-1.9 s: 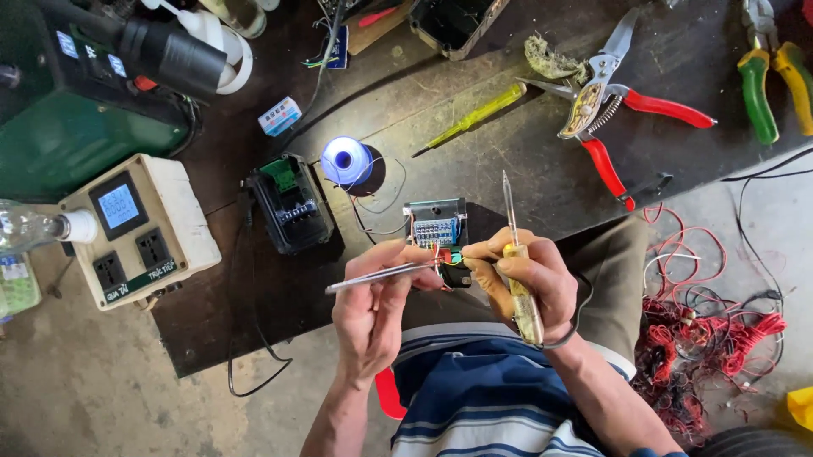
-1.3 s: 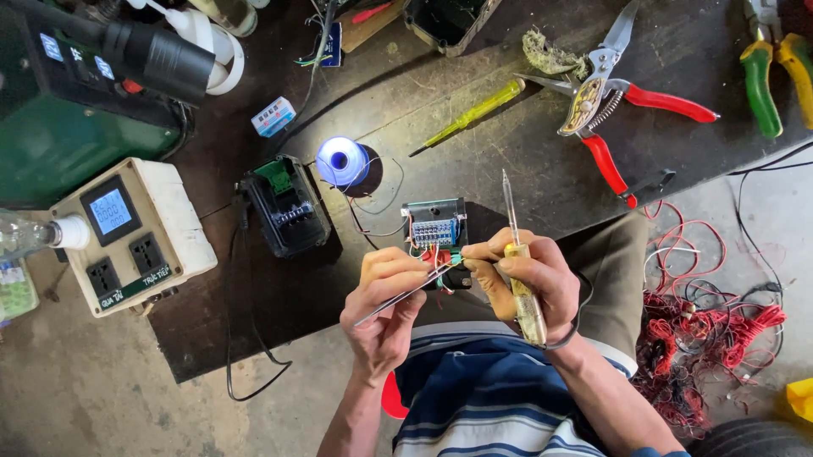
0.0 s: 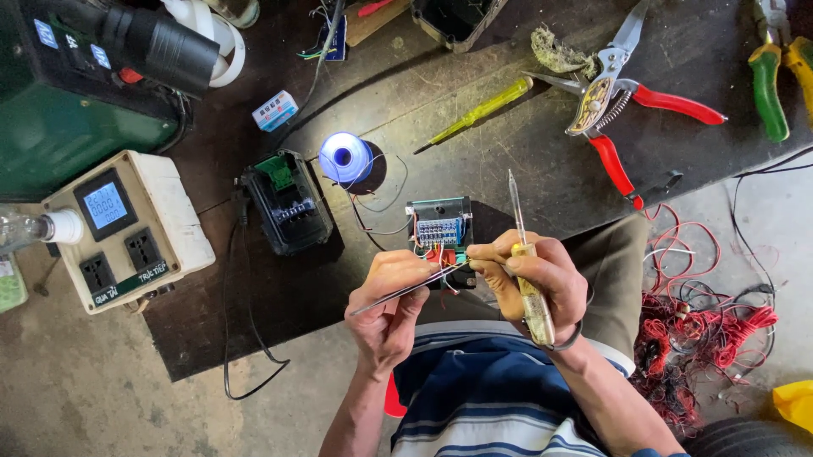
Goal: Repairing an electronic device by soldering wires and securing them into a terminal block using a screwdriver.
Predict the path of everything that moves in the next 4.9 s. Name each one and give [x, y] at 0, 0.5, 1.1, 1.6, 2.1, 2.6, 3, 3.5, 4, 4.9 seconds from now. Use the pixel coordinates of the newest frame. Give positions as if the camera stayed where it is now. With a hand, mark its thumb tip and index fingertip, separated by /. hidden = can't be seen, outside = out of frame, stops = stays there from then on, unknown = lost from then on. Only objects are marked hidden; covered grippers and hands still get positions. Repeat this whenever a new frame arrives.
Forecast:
soldering iron with yellowed handle: [526, 269] [554, 274] [574, 281] stops
metal tweezers: [404, 289] [396, 287] [395, 284] [397, 280] [397, 281] [399, 280] [397, 272] [398, 262] stops
left hand: [426, 288]/[432, 271] [419, 282]/[426, 273] [419, 279]/[427, 273] [420, 273]/[426, 268] [422, 277]/[425, 268] [423, 277]/[428, 267] [419, 269]/[425, 263] [416, 260]/[420, 259] stops
right hand: [475, 263]/[504, 267] [503, 301]/[537, 279] [555, 285]/[559, 272] [539, 280]/[546, 269] stops

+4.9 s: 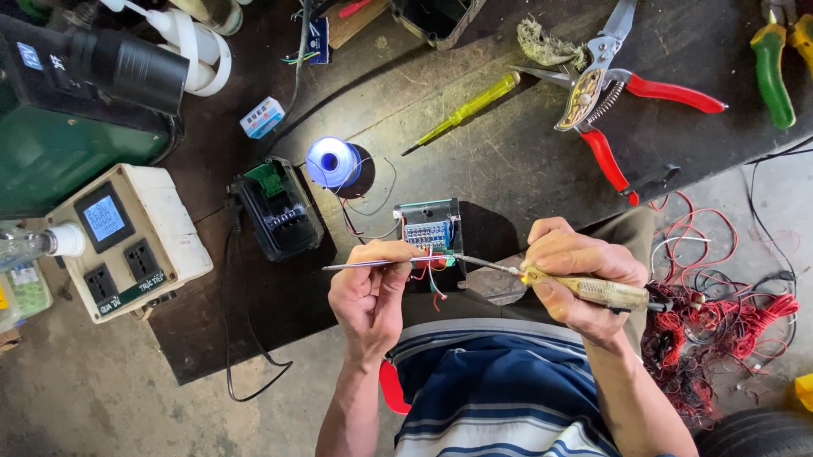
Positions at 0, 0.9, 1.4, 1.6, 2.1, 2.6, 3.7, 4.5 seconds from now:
soldering iron with yellowed handle: [556, 282] [558, 281] [558, 280] [557, 280] [562, 276] [566, 270] [565, 269] [582, 171]
metal tweezers: [384, 263] [385, 260] [385, 260] [385, 260] [384, 262] [385, 260] [385, 259] [370, 279]
left hand: [405, 264]/[411, 264] [402, 260]/[409, 260] [406, 261]/[414, 260] [403, 259]/[409, 260] [401, 261]/[408, 260] [402, 262]/[408, 262] [401, 260]/[405, 262] [390, 278]/[405, 275]
right hand: [530, 284]/[539, 274] [530, 285]/[539, 274] [531, 281]/[538, 272] [529, 283]/[539, 273] [542, 277]/[551, 266] [548, 273]/[553, 260] [549, 273]/[556, 258] [547, 160]/[550, 160]

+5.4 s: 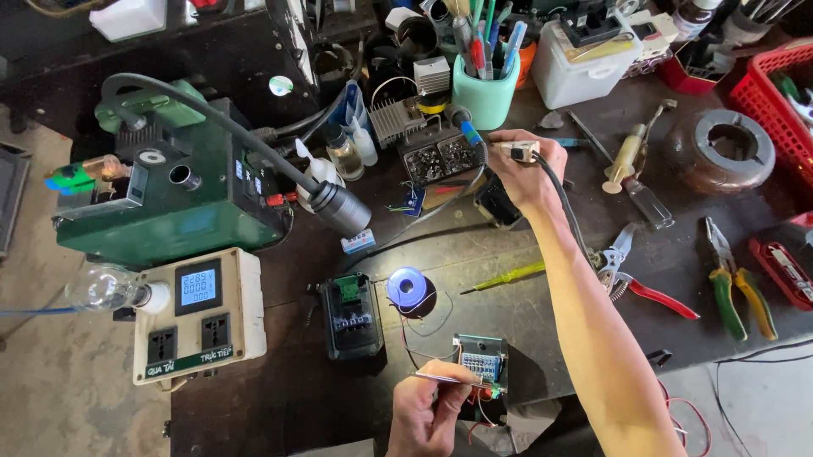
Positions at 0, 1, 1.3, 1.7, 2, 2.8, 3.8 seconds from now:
soldering iron with yellowed handle: [508, 150] [517, 146] [566, 192] [612, 380] [606, 401] [589, 404] [588, 404]
right hand: [488, 151]/[491, 140] [493, 141]/[492, 138] [541, 182]/[538, 183] [601, 376]/[598, 364] [595, 397]/[594, 387] [567, 401]/[570, 395] [570, 403]/[571, 396]

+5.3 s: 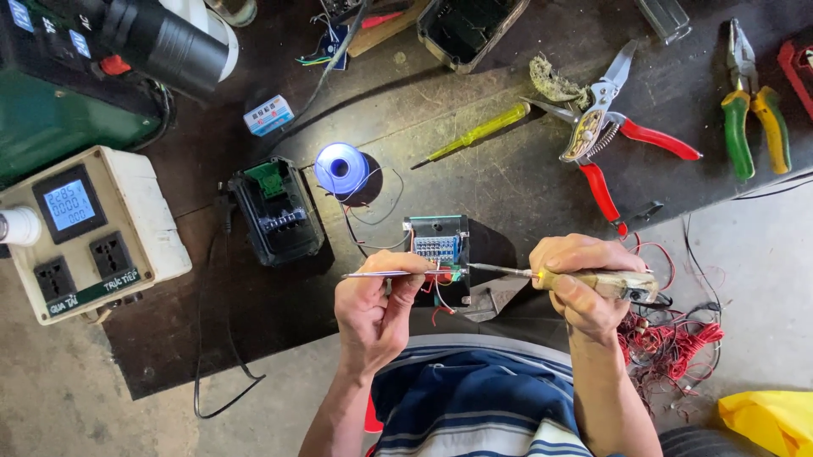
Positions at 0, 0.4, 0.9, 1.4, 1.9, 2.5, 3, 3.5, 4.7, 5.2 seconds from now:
right hand: [547, 278]/[547, 271] [560, 278]/[563, 265] [561, 276]/[560, 262] [562, 275]/[561, 262] [565, 277]/[567, 263] stops

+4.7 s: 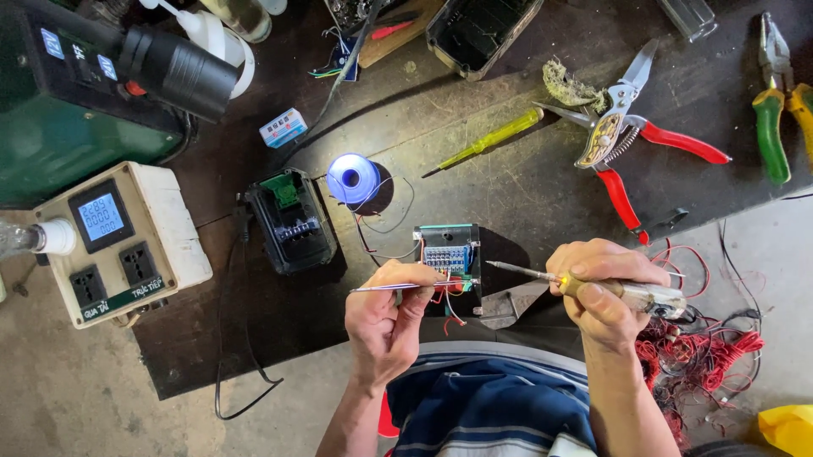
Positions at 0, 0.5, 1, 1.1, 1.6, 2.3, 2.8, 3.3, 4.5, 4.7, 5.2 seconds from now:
soldering iron with yellowed handle: [587, 286] [586, 286] [600, 271] [602, 270] [549, 285] [563, 317] [538, 307] [562, 280] [520, 244] [519, 240] [513, 234]
metal tweezers: [404, 286] [404, 288] [364, 310] [324, 322] [378, 342] [363, 234] [361, 304] [334, 330] [303, 320] [302, 284] [372, 242]
battery pack with circuit board, terminal block and wires: [448, 268] [448, 268] [448, 268] [448, 268] [445, 271] [439, 261] [432, 251] [440, 255] stops
left hand: [424, 287]/[437, 283] [423, 288]/[433, 281] [390, 309]/[397, 298] [333, 327]/[353, 324] [388, 345]/[405, 348] [373, 250]/[378, 266] [372, 321]/[383, 337] [345, 332]/[370, 312] [314, 310]/[338, 305] [323, 289]/[322, 268] [400, 240]/[412, 228]
right hand: [580, 291]/[580, 275] [582, 292]/[581, 277] [627, 287]/[601, 267] [613, 297]/[599, 268] [480, 315]/[534, 281] [502, 306]/[554, 309] [512, 302]/[528, 306] [512, 269]/[549, 284] [458, 245]/[497, 233] [464, 231]/[490, 227] [471, 228]/[492, 237]

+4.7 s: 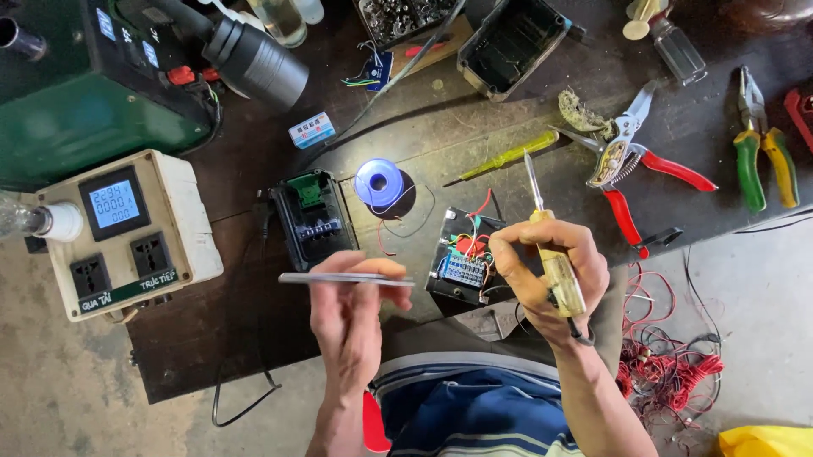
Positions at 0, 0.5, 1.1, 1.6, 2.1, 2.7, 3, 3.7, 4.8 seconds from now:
soldering iron with yellowed handle: [551, 246] [545, 241] [549, 240] [548, 240] [549, 241] [602, 281] [599, 293] [590, 290] [601, 291]
metal tweezers: [346, 278] [418, 240] [436, 242] [435, 241] [436, 242] [442, 247] [448, 249] [452, 250] [435, 242]
left hand: [367, 284]/[365, 264] [445, 240]/[457, 229] [457, 238]/[469, 228] [457, 239]/[468, 227] [458, 239]/[467, 229] [467, 245]/[475, 245] [472, 245]/[477, 244] [476, 246]/[483, 244] [455, 246]/[461, 237]
right hand: [496, 237]/[526, 233] [504, 234]/[526, 243] [506, 232]/[532, 245] [507, 230]/[530, 245] [509, 230]/[528, 244] [637, 311]/[596, 268] [575, 295]/[586, 280] [558, 279]/[572, 275] [579, 283]/[587, 277]

